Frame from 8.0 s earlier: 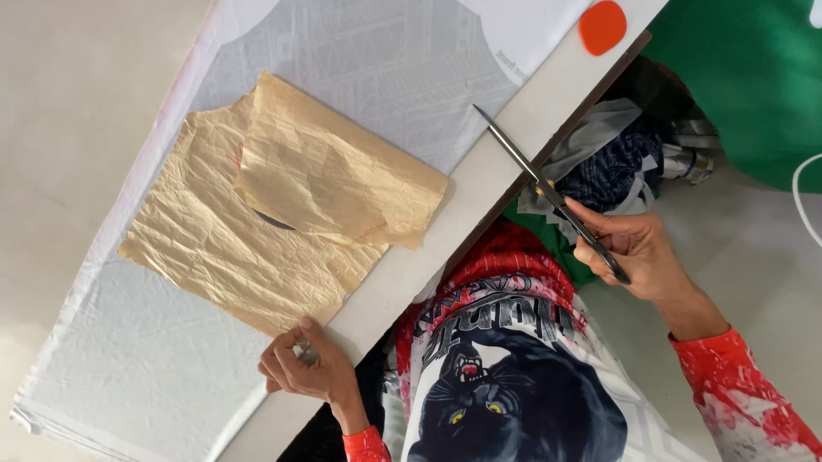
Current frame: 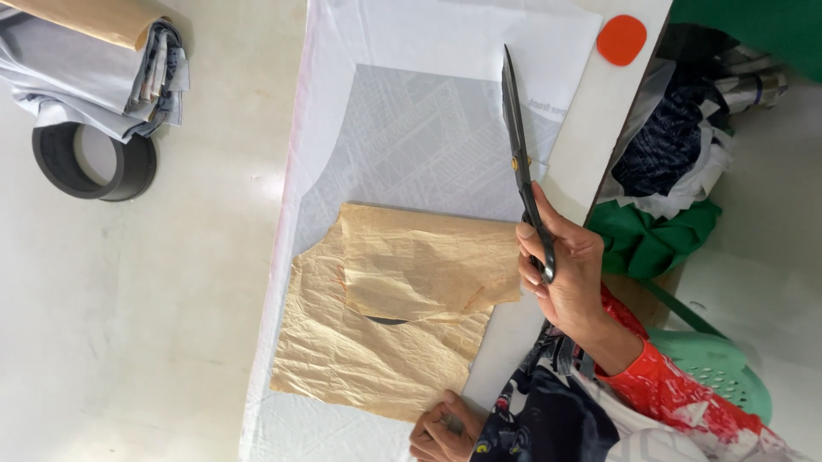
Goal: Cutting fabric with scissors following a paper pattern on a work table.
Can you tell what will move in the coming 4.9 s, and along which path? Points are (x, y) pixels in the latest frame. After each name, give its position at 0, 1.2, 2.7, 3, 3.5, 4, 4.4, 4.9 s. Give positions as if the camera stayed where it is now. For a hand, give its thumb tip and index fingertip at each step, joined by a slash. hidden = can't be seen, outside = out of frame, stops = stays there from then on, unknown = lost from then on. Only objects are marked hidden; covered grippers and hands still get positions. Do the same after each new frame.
black tailor's scissors: (523, 173) (645, 162) (645, 95) (632, 90) (618, 90) (614, 91) (613, 89) (603, 86)
left hand: (442, 393)/(447, 412) (428, 403)/(428, 412) (492, 88)/(425, 82) (489, 81)/(420, 80) (485, 92)/(417, 76) (481, 85)/(418, 79) stops
right hand: (523, 237)/(534, 188) (691, 223)/(681, 170) (748, 114)/(678, 93) (737, 102)/(668, 86) (707, 117)/(648, 82) (702, 121)/(646, 80) (703, 118)/(646, 76) (683, 127)/(629, 82)

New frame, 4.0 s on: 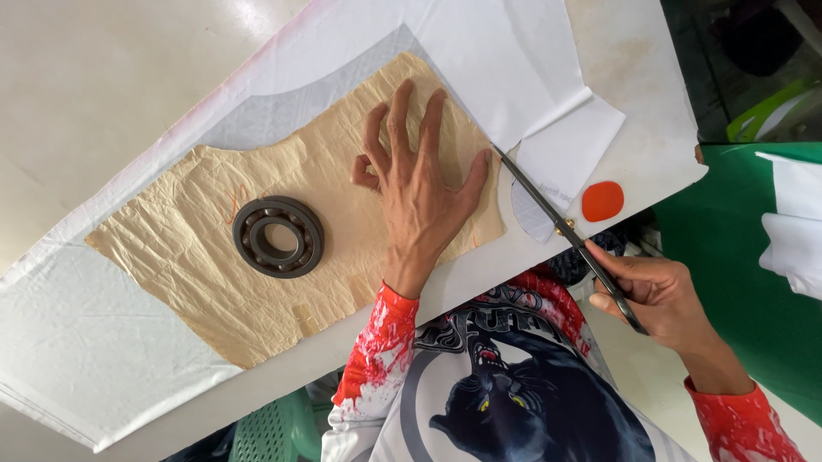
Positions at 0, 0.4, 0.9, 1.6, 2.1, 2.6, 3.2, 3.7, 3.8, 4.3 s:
black tailor's scissors: (566, 231) (567, 231) (563, 224) (554, 213) (545, 199) (536, 187) (523, 175) (517, 163) (513, 157) (508, 154)
left hand: (487, 152)/(444, 98) (481, 153)/(444, 96) (481, 152)/(444, 96) (482, 152)/(444, 94) (482, 151)/(436, 91) (484, 153)/(426, 85) (484, 153)/(426, 77) (484, 152)/(425, 73) (484, 152)/(424, 72) (482, 153)/(418, 69)
right hand: (592, 302)/(590, 244) (594, 303)/(592, 244) (579, 300)/(579, 240) (565, 291)/(571, 226) (556, 277)/(562, 216) (547, 262)/(554, 203) (534, 249)/(540, 189) (528, 238)/(533, 179) (524, 232)/(527, 175) (519, 228)/(522, 168)

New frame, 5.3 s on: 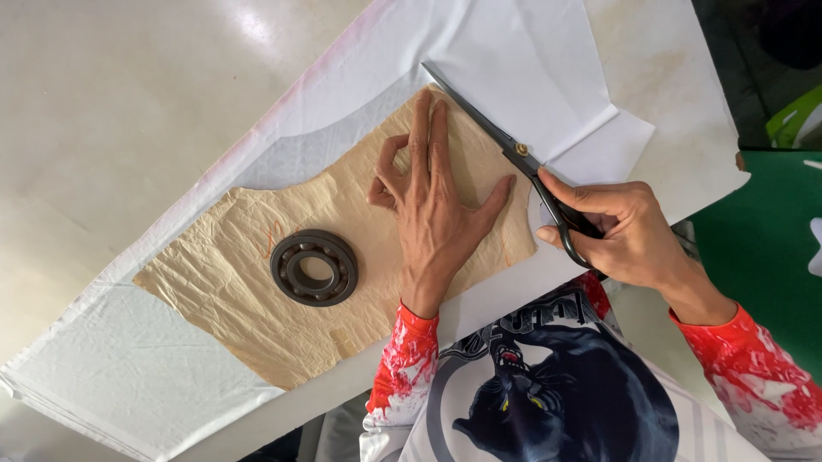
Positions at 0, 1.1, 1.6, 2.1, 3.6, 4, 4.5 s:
black tailor's scissors: (520, 157) (609, 39) outside outside (627, 3) outside outside
white fabric with grey print: (319, 237) (319, 237) (319, 237) (337, 200) (299, 247) stops
left hand: (511, 177)/(440, 104) (478, 186)/(457, 164) (249, 326)/(219, 326) (111, 392)/(92, 422) (119, 385)/(104, 396) (451, 158)/(431, 128) (460, 139)/(441, 92)
right hand: (541, 234)/(536, 172) (711, 88)/(651, 38) unknown

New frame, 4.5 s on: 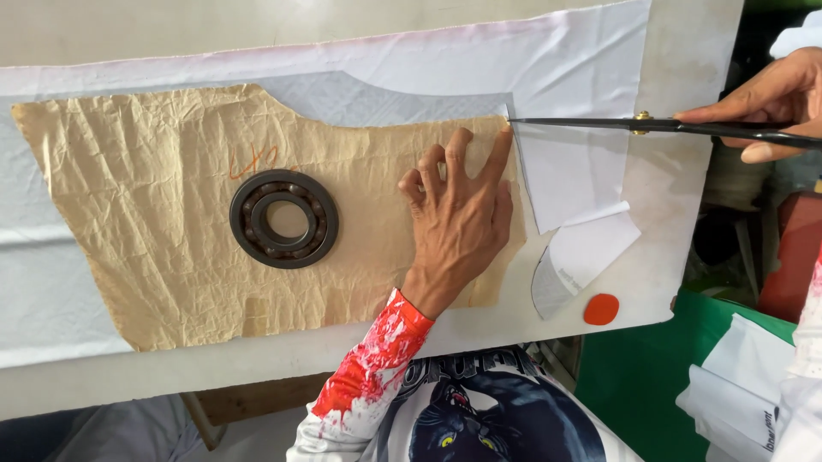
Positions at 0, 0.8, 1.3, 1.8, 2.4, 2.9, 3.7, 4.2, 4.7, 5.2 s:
black tailor's scissors: (652, 124) (634, 115) (629, 109) (617, 108) (603, 107) (621, 107) (626, 112) (629, 109) (652, 142) (657, 138)
left hand: (494, 185)/(504, 137) (495, 185)/(505, 131) (495, 185)/(504, 130) (495, 185)/(504, 130) (491, 185)/(504, 132) (493, 184)/(493, 134) (499, 185)/(495, 146) (442, 145)/(452, 119) (470, 137)/(481, 123) (496, 173)/(497, 145)
right hand: (736, 162)/(682, 118) (715, 147)/(661, 104) (713, 136)/(657, 95) (698, 136)/(643, 97) (686, 139)/(627, 96) (701, 138)/(641, 93) (709, 152)/(652, 103) (712, 150)/(657, 96) (725, 190)/(689, 136) (734, 187)/(689, 133)

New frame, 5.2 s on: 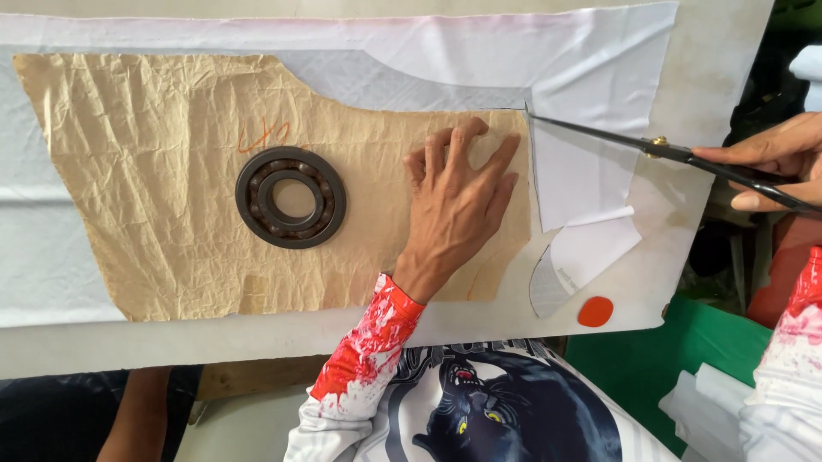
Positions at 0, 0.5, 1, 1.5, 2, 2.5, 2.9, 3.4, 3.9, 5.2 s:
black tailor's scissors: (665, 150) (665, 149) (650, 130) (638, 124) (620, 122) (608, 122) (601, 122) (581, 123) (567, 123) (527, 127)
left hand: (508, 172)/(512, 144) (506, 171)/(511, 142) (506, 170)/(510, 141) (503, 174)/(509, 143) (501, 174)/(508, 147) (500, 175)/(505, 153) (498, 177)/(504, 156) (492, 177)/(498, 160) (491, 181)/(493, 165) (382, 173)/(369, 145)
right hand: (735, 205)/(697, 147) (736, 199)/(690, 143) (724, 179)/(671, 124) (715, 170)/(659, 115) (695, 166)/(649, 114) (686, 164)/(642, 115) (677, 167)/(634, 115) (655, 170)/(612, 115) (638, 170)/(600, 119) (591, 187)/(552, 127)

